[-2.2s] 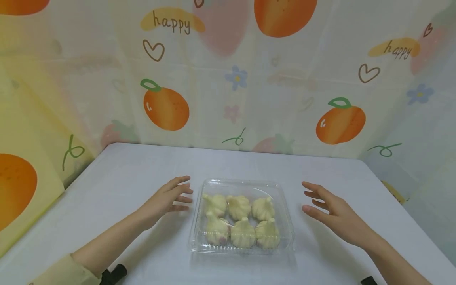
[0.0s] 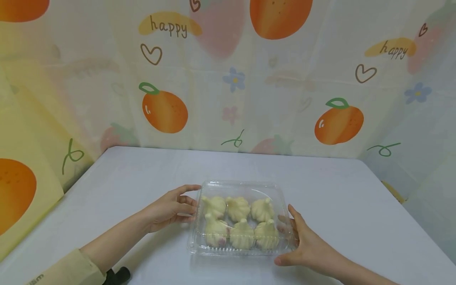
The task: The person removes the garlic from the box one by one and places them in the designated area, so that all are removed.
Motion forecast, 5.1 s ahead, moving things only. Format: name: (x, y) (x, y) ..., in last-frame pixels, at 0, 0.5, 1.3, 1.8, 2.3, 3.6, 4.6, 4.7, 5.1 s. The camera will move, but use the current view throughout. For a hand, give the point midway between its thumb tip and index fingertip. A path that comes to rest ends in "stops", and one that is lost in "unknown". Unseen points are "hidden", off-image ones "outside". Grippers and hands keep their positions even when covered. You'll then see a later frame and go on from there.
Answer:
right hand: (279, 225) (277, 227) (277, 226) (278, 230) (279, 229) (274, 231) stops

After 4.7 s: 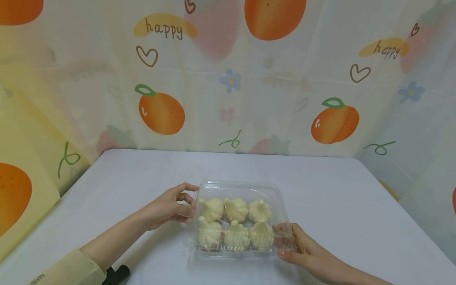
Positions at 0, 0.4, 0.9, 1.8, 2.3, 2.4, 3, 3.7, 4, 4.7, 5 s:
right hand: (272, 234) (271, 233) (272, 233) (274, 233) (274, 234) (274, 234) (273, 234) (274, 233) (274, 233) (275, 231) (282, 220)

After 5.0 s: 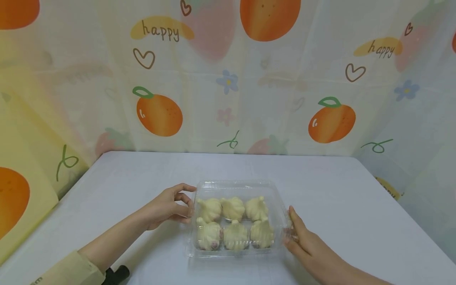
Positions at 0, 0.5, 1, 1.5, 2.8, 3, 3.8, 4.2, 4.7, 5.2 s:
clear plastic clamshell box: (237, 219) (237, 215) (236, 203) (236, 205) (236, 209) stops
left hand: (190, 200) (191, 200) (193, 200) (193, 200) (193, 200) (192, 197) (197, 190) (198, 195) stops
right hand: (280, 219) (278, 197) (271, 166) (266, 165) (268, 168) (273, 162) (269, 177) (266, 204) (262, 218) (260, 225)

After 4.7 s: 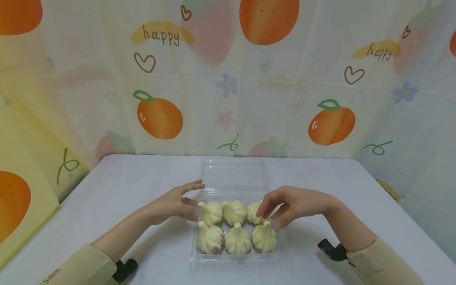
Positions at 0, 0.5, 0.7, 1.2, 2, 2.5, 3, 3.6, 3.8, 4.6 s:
garlic bulb: (264, 238) (264, 238) (264, 238) (264, 238) (265, 236) (270, 222) (282, 209) (295, 199) (299, 198) (305, 199)
right hand: (263, 220) (261, 228) (260, 229) (258, 230) (260, 226) (268, 212) (281, 199) (294, 190) (296, 189) (302, 189)

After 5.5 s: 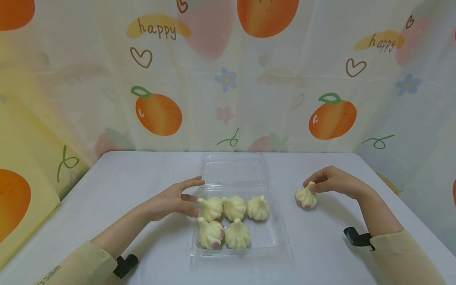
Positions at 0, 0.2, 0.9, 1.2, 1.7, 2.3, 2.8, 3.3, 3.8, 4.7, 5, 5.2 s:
right hand: (303, 187) (303, 188) (302, 188) (302, 186) (297, 167) (277, 176) (260, 194) (244, 213) (237, 220) (231, 227) stops

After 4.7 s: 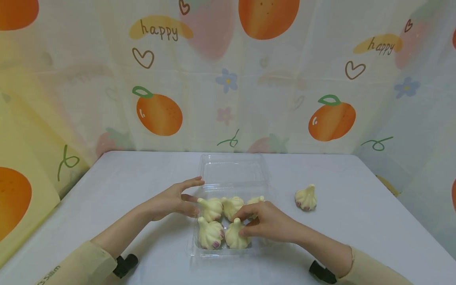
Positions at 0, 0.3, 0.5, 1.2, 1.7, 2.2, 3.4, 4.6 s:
garlic bulb: (237, 235) (237, 235) (237, 235) (237, 236) (238, 234) (244, 219) (277, 177) (317, 165)
right hand: (231, 227) (231, 229) (232, 230) (231, 230) (232, 227) (240, 211) (277, 172) (316, 160)

